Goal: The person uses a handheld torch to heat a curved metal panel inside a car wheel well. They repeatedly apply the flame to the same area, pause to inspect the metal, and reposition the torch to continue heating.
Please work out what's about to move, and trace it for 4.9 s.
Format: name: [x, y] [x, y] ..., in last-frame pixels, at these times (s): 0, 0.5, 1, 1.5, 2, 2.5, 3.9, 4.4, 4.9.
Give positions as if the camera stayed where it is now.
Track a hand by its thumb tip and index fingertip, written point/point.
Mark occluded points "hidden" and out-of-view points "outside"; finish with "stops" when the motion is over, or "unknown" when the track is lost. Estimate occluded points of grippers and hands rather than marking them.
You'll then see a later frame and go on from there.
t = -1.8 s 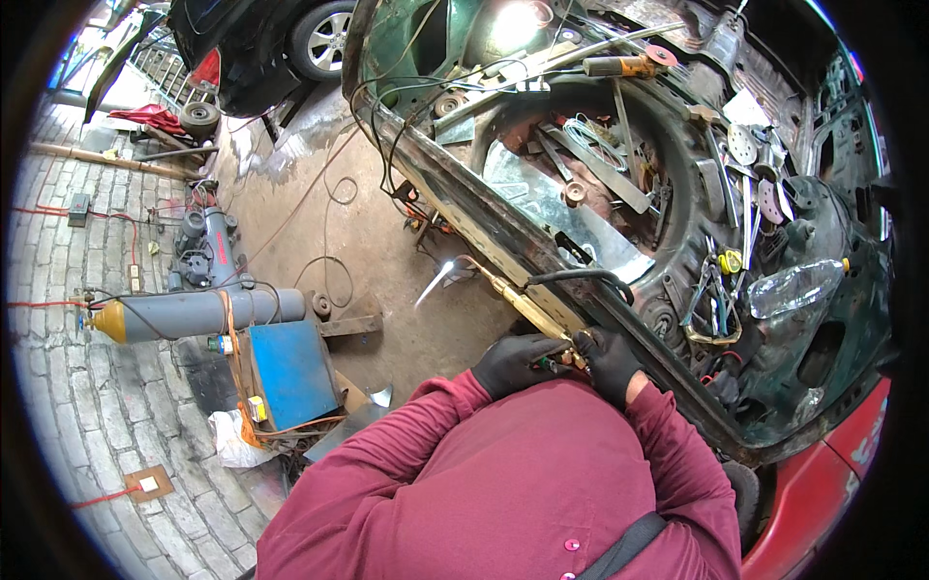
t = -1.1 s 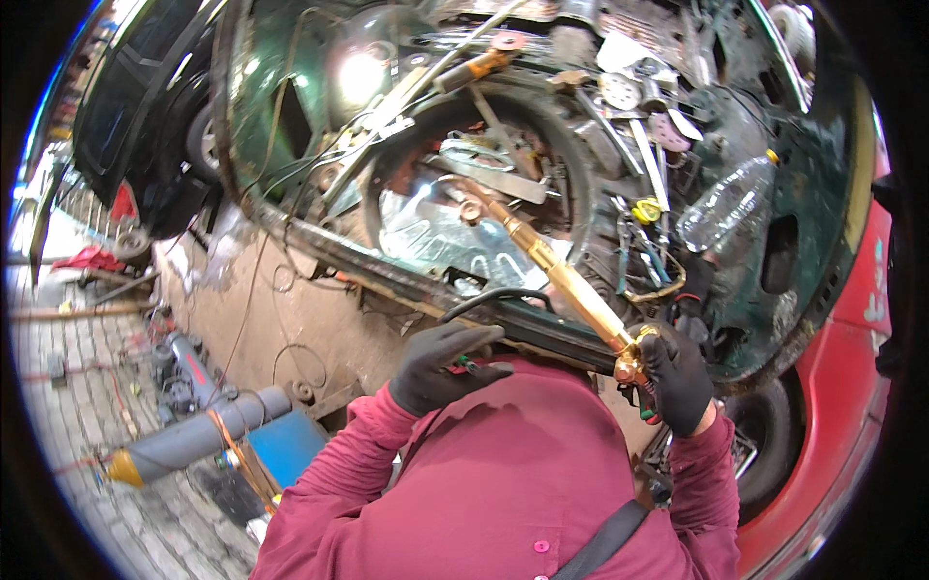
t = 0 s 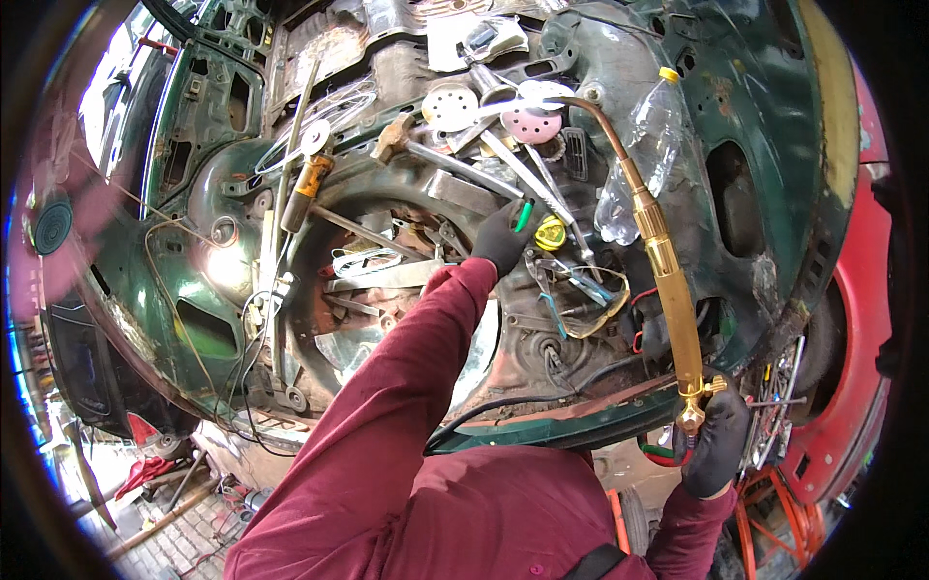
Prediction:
brass gas torch: [669, 278] [701, 254] [734, 252] [722, 271] [734, 269] [672, 276] [614, 303] [589, 312] [610, 334]
metal-handled hammer: [447, 164] [447, 164] [442, 169] [448, 173] [384, 221] [406, 331] [458, 333] [470, 336] [462, 306]
left hand: [532, 222]/[525, 206] [401, 152]/[376, 148] [406, 140]/[373, 141] [386, 158]/[381, 162] [294, 243]/[290, 228] [380, 349]/[359, 329] [455, 352]/[444, 326] [469, 355]/[456, 333] [457, 324]/[446, 300]
right hand: [726, 398]/[694, 378] [721, 393]/[715, 368] [756, 392]/[746, 373] [728, 388]/[720, 387] [751, 394]/[735, 386] [723, 378]/[703, 365] [680, 367]/[675, 351] [662, 368]/[660, 345] [678, 386]/[685, 359]

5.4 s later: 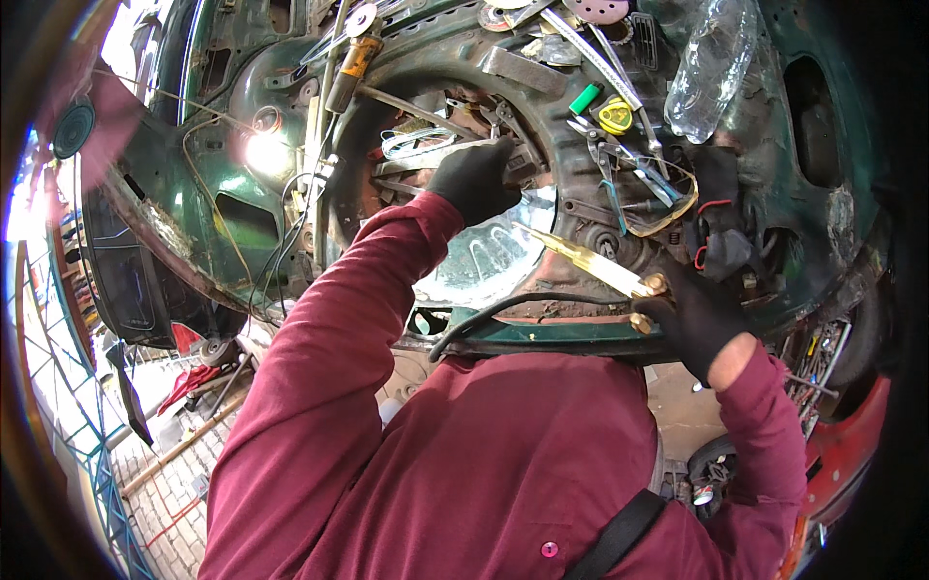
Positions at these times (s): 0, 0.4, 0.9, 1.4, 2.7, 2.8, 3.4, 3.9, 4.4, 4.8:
brass gas torch: [592, 264] [558, 242] [543, 252] [539, 229] [551, 242] stops
metal-handled hammer: [520, 170] [525, 170] [526, 167] [532, 168] [539, 176] [542, 180] [543, 188] stops
left hand: [513, 189]/[503, 157] [520, 194]/[509, 163] [518, 191]/[506, 163] [523, 192]/[511, 160] [532, 195]/[517, 169] [535, 199]/[519, 173] [540, 204]/[521, 179] [538, 203]/[525, 177] stops
right hand: [644, 305]/[660, 268] [553, 256]/[574, 243] [535, 259]/[556, 249] [554, 245]/[572, 236] [575, 250]/[587, 242] stops

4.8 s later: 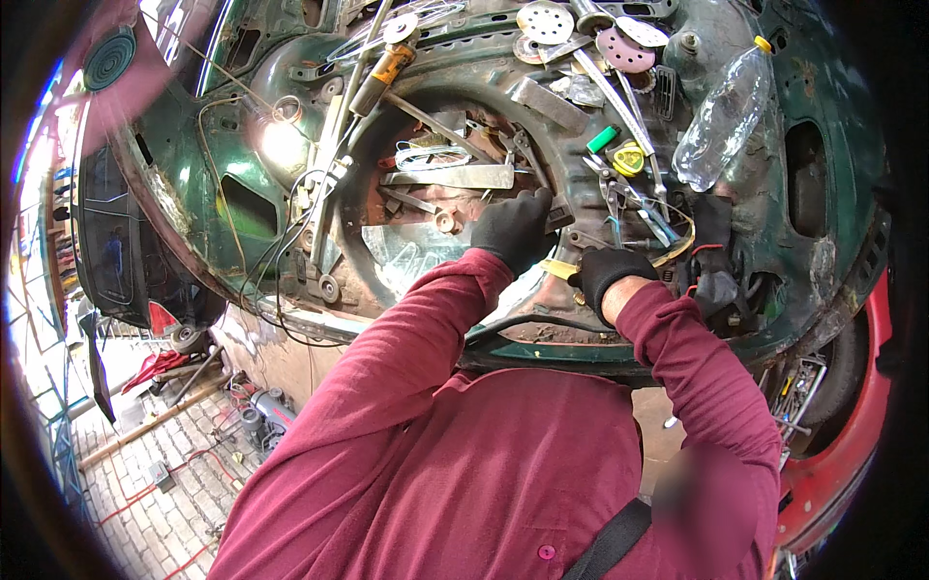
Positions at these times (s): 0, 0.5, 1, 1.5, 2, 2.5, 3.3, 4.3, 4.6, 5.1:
metal-handled hammer: [557, 216] [559, 215] [560, 214] [557, 207] [556, 207] [557, 204] stops

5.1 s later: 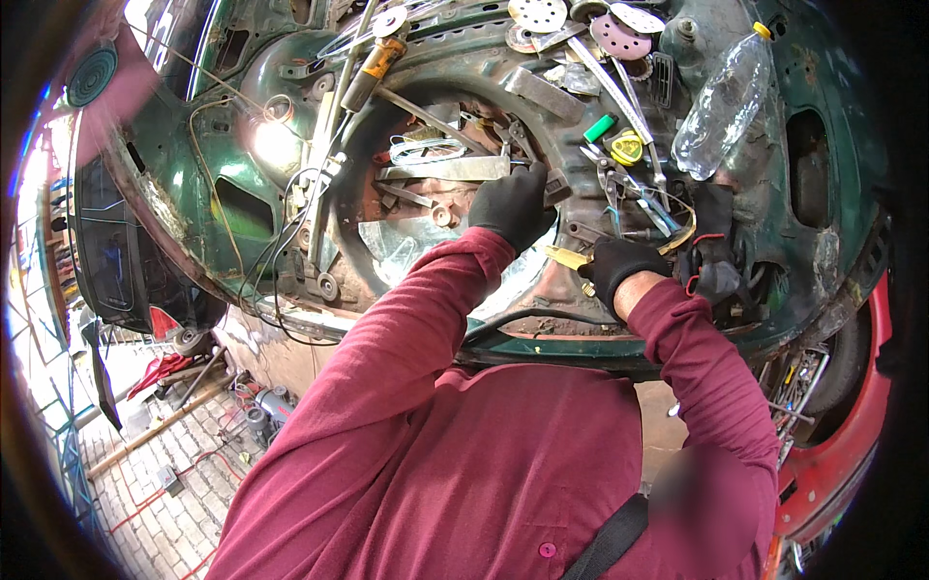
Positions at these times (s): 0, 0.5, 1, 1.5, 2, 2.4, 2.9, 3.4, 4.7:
right hand: [587, 271]/[601, 263] [587, 271]/[598, 264] [576, 276]/[587, 269] [572, 276]/[579, 270] [576, 280]/[581, 277] [578, 283]/[590, 278] [589, 277]/[597, 270] [588, 278]/[597, 274] [592, 286]/[606, 280]

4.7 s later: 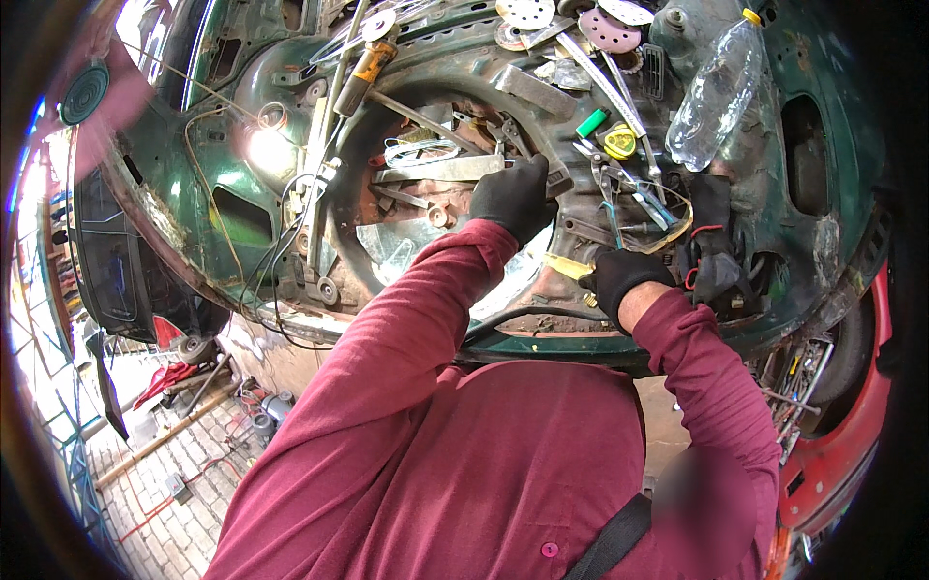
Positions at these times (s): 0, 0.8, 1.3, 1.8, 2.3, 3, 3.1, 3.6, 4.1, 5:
brass gas torch: [569, 267] [574, 263] [576, 262] [579, 259] [584, 236] [524, 218] [524, 222] [518, 218] stops
metal-handled hammer: [557, 181] [545, 200] [515, 231] [521, 254] [522, 250] [527, 251] stops
left hand: [548, 202]/[536, 176] [539, 222]/[525, 192] [506, 248]/[492, 224] [515, 280]/[511, 259] [534, 293]/[527, 273] [544, 294]/[542, 274] [544, 291]/[541, 272] [556, 289]/[556, 270] [563, 285]/[562, 267] [562, 280]/[561, 259]
right hand: [589, 282]/[603, 276] [593, 281]/[611, 276] [593, 281]/[609, 275] [597, 281]/[617, 271] [608, 263]/[630, 253] [553, 241]/[566, 221] [549, 240]/[567, 225] [545, 236]/[563, 221] [550, 237]/[560, 209] [543, 225]/[561, 209]

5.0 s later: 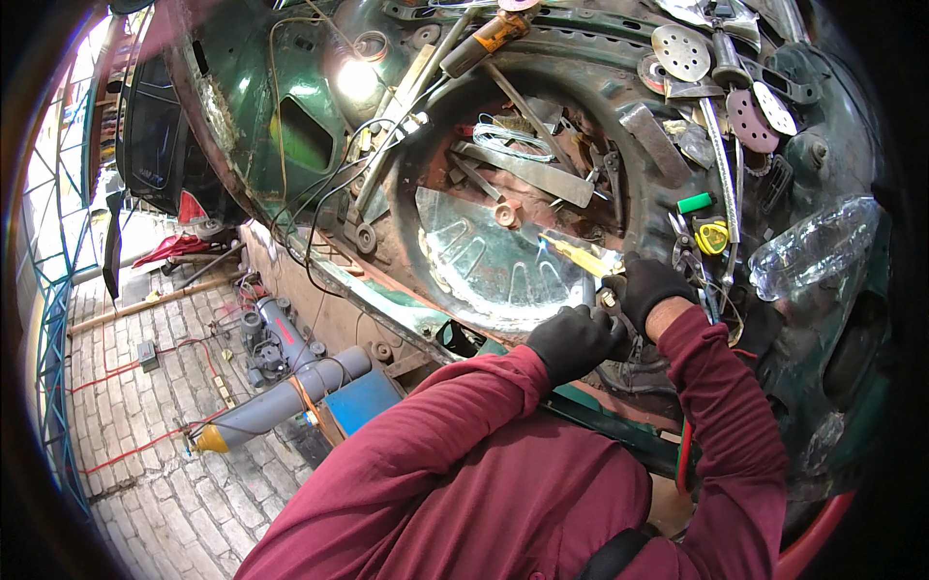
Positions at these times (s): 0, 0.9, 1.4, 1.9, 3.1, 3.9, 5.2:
brass gas torch: [584, 258] [588, 264] [592, 262] [594, 263] [750, 271] [750, 302] hidden
metal-handled hammer: [588, 297] [588, 298] [587, 298] [589, 298] [583, 291] [585, 287] [563, 278]
left hand: [600, 340]/[608, 320] [600, 340]/[609, 320] [600, 340]/[608, 320] [598, 340]/[608, 317] [601, 337]/[593, 319] [595, 338]/[598, 308] [552, 335]/[556, 293]
right hand: [608, 281]/[630, 271] [614, 284]/[635, 275] [618, 288]/[638, 278] [616, 286]/[635, 277] [789, 349]/[774, 340] [774, 359]/[802, 343] [728, 176]/[734, 150]

